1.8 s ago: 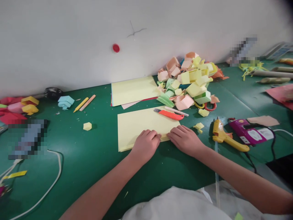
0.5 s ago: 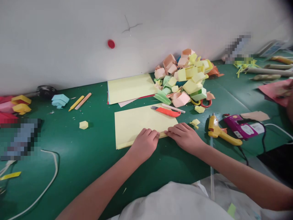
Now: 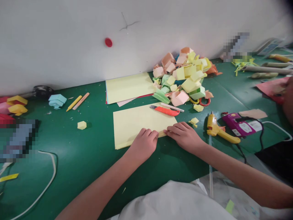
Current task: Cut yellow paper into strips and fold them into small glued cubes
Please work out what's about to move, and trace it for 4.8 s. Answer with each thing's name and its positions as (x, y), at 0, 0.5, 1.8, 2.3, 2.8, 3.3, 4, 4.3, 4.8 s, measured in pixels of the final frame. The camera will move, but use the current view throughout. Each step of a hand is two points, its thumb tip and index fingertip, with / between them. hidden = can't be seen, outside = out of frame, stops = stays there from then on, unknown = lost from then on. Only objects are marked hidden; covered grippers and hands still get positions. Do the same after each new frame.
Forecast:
left hand: (155, 137)/(156, 137) (154, 139)/(156, 136) (151, 140)/(157, 134) (129, 145)/(141, 138) (108, 152)/(127, 143) (115, 151)/(118, 148) (117, 146)/(118, 148) (121, 119)/(123, 119) (144, 98)/(143, 96)
right hand: (169, 133)/(166, 133) (161, 146)/(159, 135) (169, 140)/(166, 129) (170, 139)/(168, 130) (170, 140)/(169, 129) (171, 138)/(168, 130) (174, 138)/(176, 139) (173, 152)/(171, 151) (141, 117)/(142, 119)

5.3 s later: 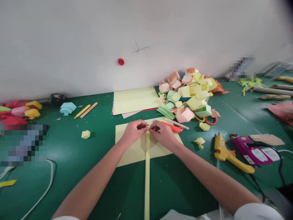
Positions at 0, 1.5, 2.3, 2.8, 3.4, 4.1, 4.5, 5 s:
long yellow paper strip: (147, 170) (147, 169) (148, 169) (146, 155) (147, 133) (148, 135) stops
left hand: (149, 128)/(149, 127) (146, 130)/(148, 131) (146, 130)/(148, 130) (150, 109)/(151, 110) (149, 157)/(150, 160) (149, 167)/(151, 170) (149, 167)/(151, 171) (151, 165)/(151, 167)
right hand: (151, 130)/(151, 130) (152, 130)/(150, 132) (152, 130)/(151, 133) (156, 110)/(154, 110) (157, 156)/(153, 158) (158, 165)/(155, 168) (159, 165)/(157, 166) (159, 163)/(156, 161)

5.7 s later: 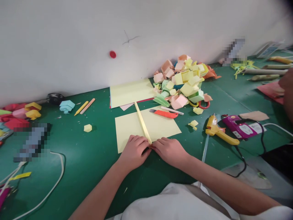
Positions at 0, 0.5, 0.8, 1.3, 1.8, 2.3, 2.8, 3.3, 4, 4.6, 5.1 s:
long yellow paper strip: (143, 123) (146, 124) (138, 156) (154, 154) (149, 150) (141, 149) (144, 140) (132, 101) (120, 87) (100, 81) (105, 61)
left hand: (150, 149)/(150, 150) (149, 147)/(152, 142) (152, 146)/(158, 147) (162, 134)/(164, 138) (155, 119)/(158, 124) (152, 115)/(152, 119) (146, 110)/(149, 113) (136, 104)/(142, 103) (139, 104)/(137, 112) (136, 108)/(142, 111) (136, 106)/(135, 109)
right hand: (154, 146)/(155, 150) (155, 142)/(157, 145) (158, 146)/(161, 149) (166, 132)/(168, 135) (163, 126)/(160, 127) (158, 120)/(153, 116) (153, 107)/(152, 108) (146, 100)/(147, 106) (148, 107)/(148, 110) (144, 106)/(141, 101) (144, 106)/(145, 109)

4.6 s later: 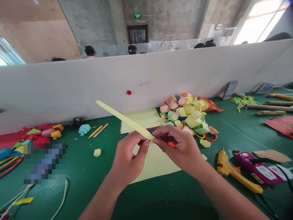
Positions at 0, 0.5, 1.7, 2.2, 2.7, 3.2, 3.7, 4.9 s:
long yellow paper strip: (126, 120) (131, 107) (157, 122) (154, 138) (153, 140) (155, 150) (139, 126) (122, 88)
left hand: (148, 141)/(153, 144) (148, 139)/(148, 141) (149, 141)/(157, 136) (149, 143)/(158, 138) (150, 142)/(154, 141) (152, 141)/(154, 142) (145, 140)/(146, 143) (151, 140)/(154, 144)
right hand: (155, 140)/(153, 135) (155, 139)/(156, 141) (159, 138)/(158, 142) (159, 138)/(156, 139) (158, 139)/(156, 140) (157, 139)/(158, 141) (156, 145)/(156, 148) (156, 137)/(157, 138)

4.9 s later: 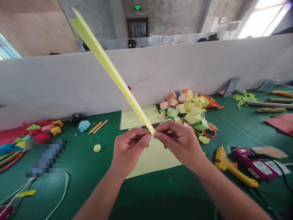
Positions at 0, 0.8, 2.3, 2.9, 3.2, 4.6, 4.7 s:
long yellow paper strip: (120, 82) (141, 94) (150, 127) (151, 132) (148, 111) (117, 89) (100, 89)
left hand: (150, 136)/(152, 140) (148, 136)/(148, 143) (146, 138)/(152, 136) (148, 141)/(149, 141) (149, 141)/(150, 141) (148, 141)/(151, 147) (149, 143)/(153, 147)
right hand: (155, 133)/(156, 134) (152, 135)/(155, 139) (156, 137)/(154, 139) (158, 137)/(155, 141) (157, 141)/(154, 144) (155, 142)/(156, 141) (156, 141)/(157, 141)

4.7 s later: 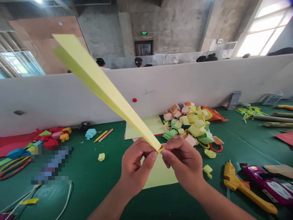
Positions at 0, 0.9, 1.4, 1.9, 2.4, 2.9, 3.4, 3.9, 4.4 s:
long yellow paper strip: (117, 103) (134, 112) (155, 142) (157, 147) (157, 123) (154, 122) (135, 115) (131, 120) (127, 124)
left hand: (156, 152)/(159, 156) (153, 145)/(153, 148) (153, 149)/(158, 142) (151, 149)/(158, 146) (155, 147)/(157, 146) (155, 146)/(153, 153) (155, 148)/(152, 157) (161, 150)/(160, 155) (157, 147)/(160, 149)
right hand: (162, 151)/(164, 150) (159, 143)/(159, 147) (157, 145)/(159, 149) (160, 147)/(157, 146) (163, 147)/(159, 149) (159, 151)/(156, 155) (161, 151)/(162, 150) (163, 143)/(160, 139) (159, 145)/(157, 147)

